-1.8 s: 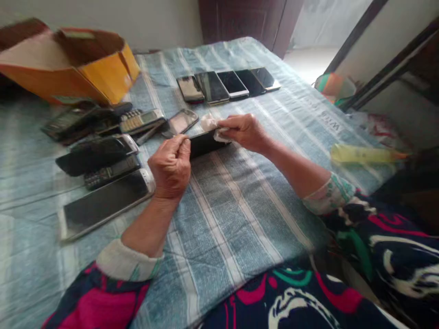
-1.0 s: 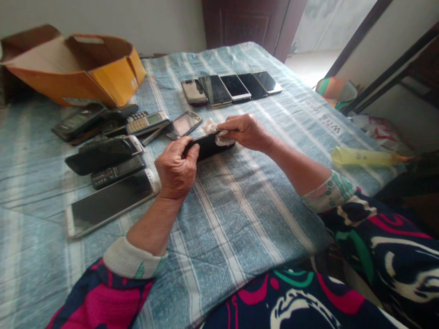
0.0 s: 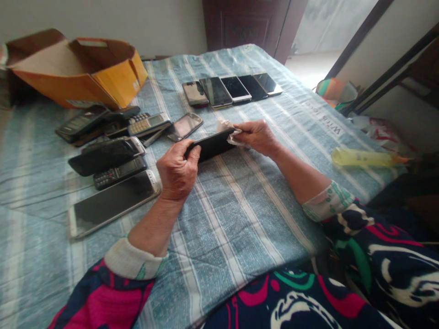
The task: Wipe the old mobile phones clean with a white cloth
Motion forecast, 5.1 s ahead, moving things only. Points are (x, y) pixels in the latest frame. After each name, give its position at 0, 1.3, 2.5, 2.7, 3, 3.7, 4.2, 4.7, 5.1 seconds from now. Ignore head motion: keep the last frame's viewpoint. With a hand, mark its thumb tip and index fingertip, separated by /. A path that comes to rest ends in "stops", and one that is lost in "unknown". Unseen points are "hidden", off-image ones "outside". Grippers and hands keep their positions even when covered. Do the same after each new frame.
black smartphone: (211, 144) (198, 147) (201, 142) (203, 141) (194, 139) (186, 137) stops
white cloth: (230, 133) (199, 114) (212, 126) (204, 113) (181, 115) (177, 113) (184, 115) (193, 126) (205, 135)
left hand: (198, 149)/(197, 143) (194, 152)/(195, 148) (191, 149)/(193, 147) (196, 149)/(198, 146) (197, 146)/(200, 142) (174, 133)/(159, 116) (172, 136)/(173, 127) (168, 134)/(171, 129) (168, 137)/(171, 132)
right hand: (231, 135)/(228, 134) (213, 126)/(194, 122) (216, 122)/(212, 114) (211, 121)/(207, 109) (202, 123)/(185, 115) (194, 127)/(180, 115) (196, 130)/(183, 121) (201, 134)/(190, 127) (206, 135)/(197, 133)

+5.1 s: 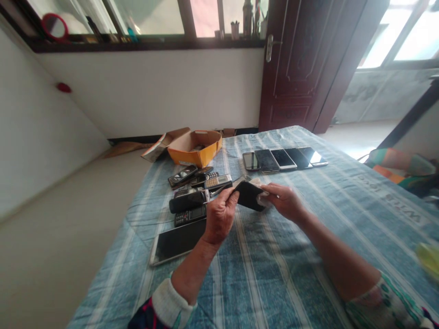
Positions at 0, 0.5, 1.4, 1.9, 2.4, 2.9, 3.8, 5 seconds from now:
black smartphone: (249, 196) (254, 202) (248, 205) (249, 207) (248, 207) (248, 209) (252, 206) (253, 205)
white cloth: (262, 195) (267, 191) (251, 189) (256, 191) (251, 189) (244, 191) (263, 190) (259, 194)
left hand: (239, 195)/(240, 189) (246, 205)/(248, 204) (244, 205)/(246, 202) (245, 205)/(247, 204) (247, 206)/(250, 207) (245, 207)/(246, 213) (248, 207)/(250, 207) (248, 206)/(249, 207)
right hand: (263, 195)/(256, 192) (271, 195)/(261, 196) (257, 200)/(249, 201) (261, 197)/(254, 198) (256, 199)/(251, 205) (252, 201)/(251, 210) (268, 196)/(266, 204) (263, 198)/(260, 203)

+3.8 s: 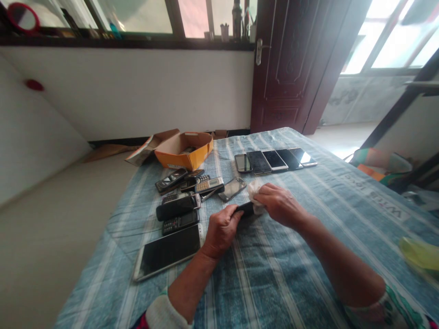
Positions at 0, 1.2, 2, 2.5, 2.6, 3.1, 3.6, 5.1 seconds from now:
black smartphone: (246, 210) (246, 209) (253, 204) (250, 206) (246, 208) (251, 205) (254, 203) (241, 209)
white cloth: (256, 194) (252, 197) (272, 191) (255, 195) (252, 196) (263, 193) (284, 207) (246, 191)
left hand: (241, 212)/(243, 211) (241, 211)/(243, 212) (241, 209)/(240, 210) (241, 209)/(241, 210) (241, 209)/(242, 209) (241, 209)/(242, 209) (239, 209)/(240, 209) (238, 206)/(241, 203)
right hand: (261, 199)/(260, 207) (256, 202)/(253, 207) (274, 191)/(267, 194) unknown

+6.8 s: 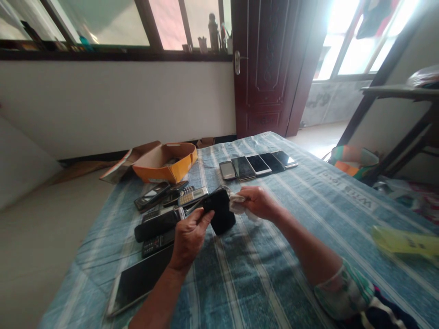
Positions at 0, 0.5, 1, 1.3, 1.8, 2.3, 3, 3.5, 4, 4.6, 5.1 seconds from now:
black smartphone: (219, 210) (224, 222) (225, 218) (224, 225) (226, 221) (226, 222) (226, 217) (223, 215) (218, 210) (222, 208) (218, 218)
white cloth: (240, 204) (219, 201) (227, 203) (216, 213) (225, 204) (225, 206) (232, 207) (230, 206) (235, 221) (230, 211) (222, 220)
left hand: (214, 214)/(214, 213) (220, 219)/(221, 219) (221, 217)/(222, 214) (221, 220)/(220, 227) (222, 218)/(224, 215) (220, 218)/(224, 217) (219, 217)/(221, 218) (218, 215)/(220, 211) (214, 213)/(214, 209) (219, 216)/(218, 207) (217, 221)/(222, 216)
right hand: (235, 200)/(240, 208) (221, 206)/(217, 204) (230, 203)/(231, 207) (221, 211)/(224, 215) (227, 206)/(233, 210) (227, 207)/(231, 212) (227, 206)/(234, 209) (225, 202)/(230, 206) (225, 202)/(232, 211) (236, 206)/(234, 209) (228, 216)/(227, 218)

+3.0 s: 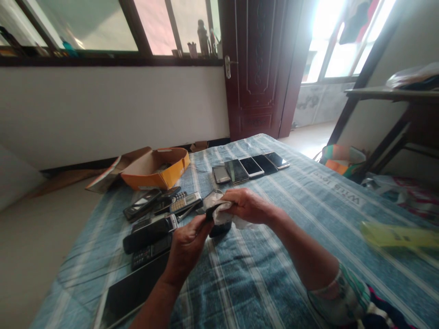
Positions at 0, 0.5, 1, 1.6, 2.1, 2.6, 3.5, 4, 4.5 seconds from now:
black smartphone: (219, 223) (216, 221) (211, 216) (215, 213) (211, 223) (212, 227) (216, 226) (223, 223) (223, 223)
white cloth: (224, 212) (223, 211) (229, 227) (223, 216) (216, 225) (216, 225) (224, 222) (233, 219) (234, 218)
left hand: (212, 223)/(214, 224) (211, 221)/(213, 217) (207, 219)/(207, 215) (212, 222)/(211, 213) (210, 227)/(215, 222) (213, 227)/(218, 222) stops
right hand: (219, 212)/(227, 214) (217, 207)/(222, 211) (217, 208)/(225, 215) (229, 210)/(228, 214) (222, 221)/(221, 223) (223, 221)/(223, 223) (229, 221)/(229, 224) (238, 214)/(238, 218) (239, 213)/(238, 218)

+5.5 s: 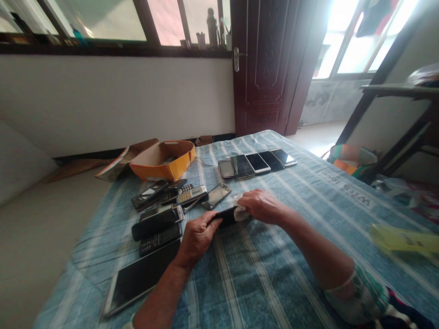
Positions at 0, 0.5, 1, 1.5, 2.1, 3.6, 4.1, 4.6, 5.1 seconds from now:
white cloth: (241, 212) (258, 204) (257, 201) (242, 210) (237, 213) (231, 219) (231, 225) (242, 214) (243, 216)
left hand: (222, 219)/(224, 218) (220, 219)/(221, 217) (219, 220)/(220, 217) (219, 220)/(221, 217) (219, 221)/(222, 216) (228, 219)/(230, 217) (228, 220)/(230, 217) (226, 219)/(230, 211) (227, 219)/(231, 212)
right hand: (246, 206)/(245, 211) (255, 200)/(254, 206) (253, 200)/(257, 205) (244, 207)/(245, 211) (228, 217)/(230, 219) (232, 214)/(224, 214) (229, 214)/(224, 217) (226, 213)/(224, 215) (227, 216)/(223, 222)

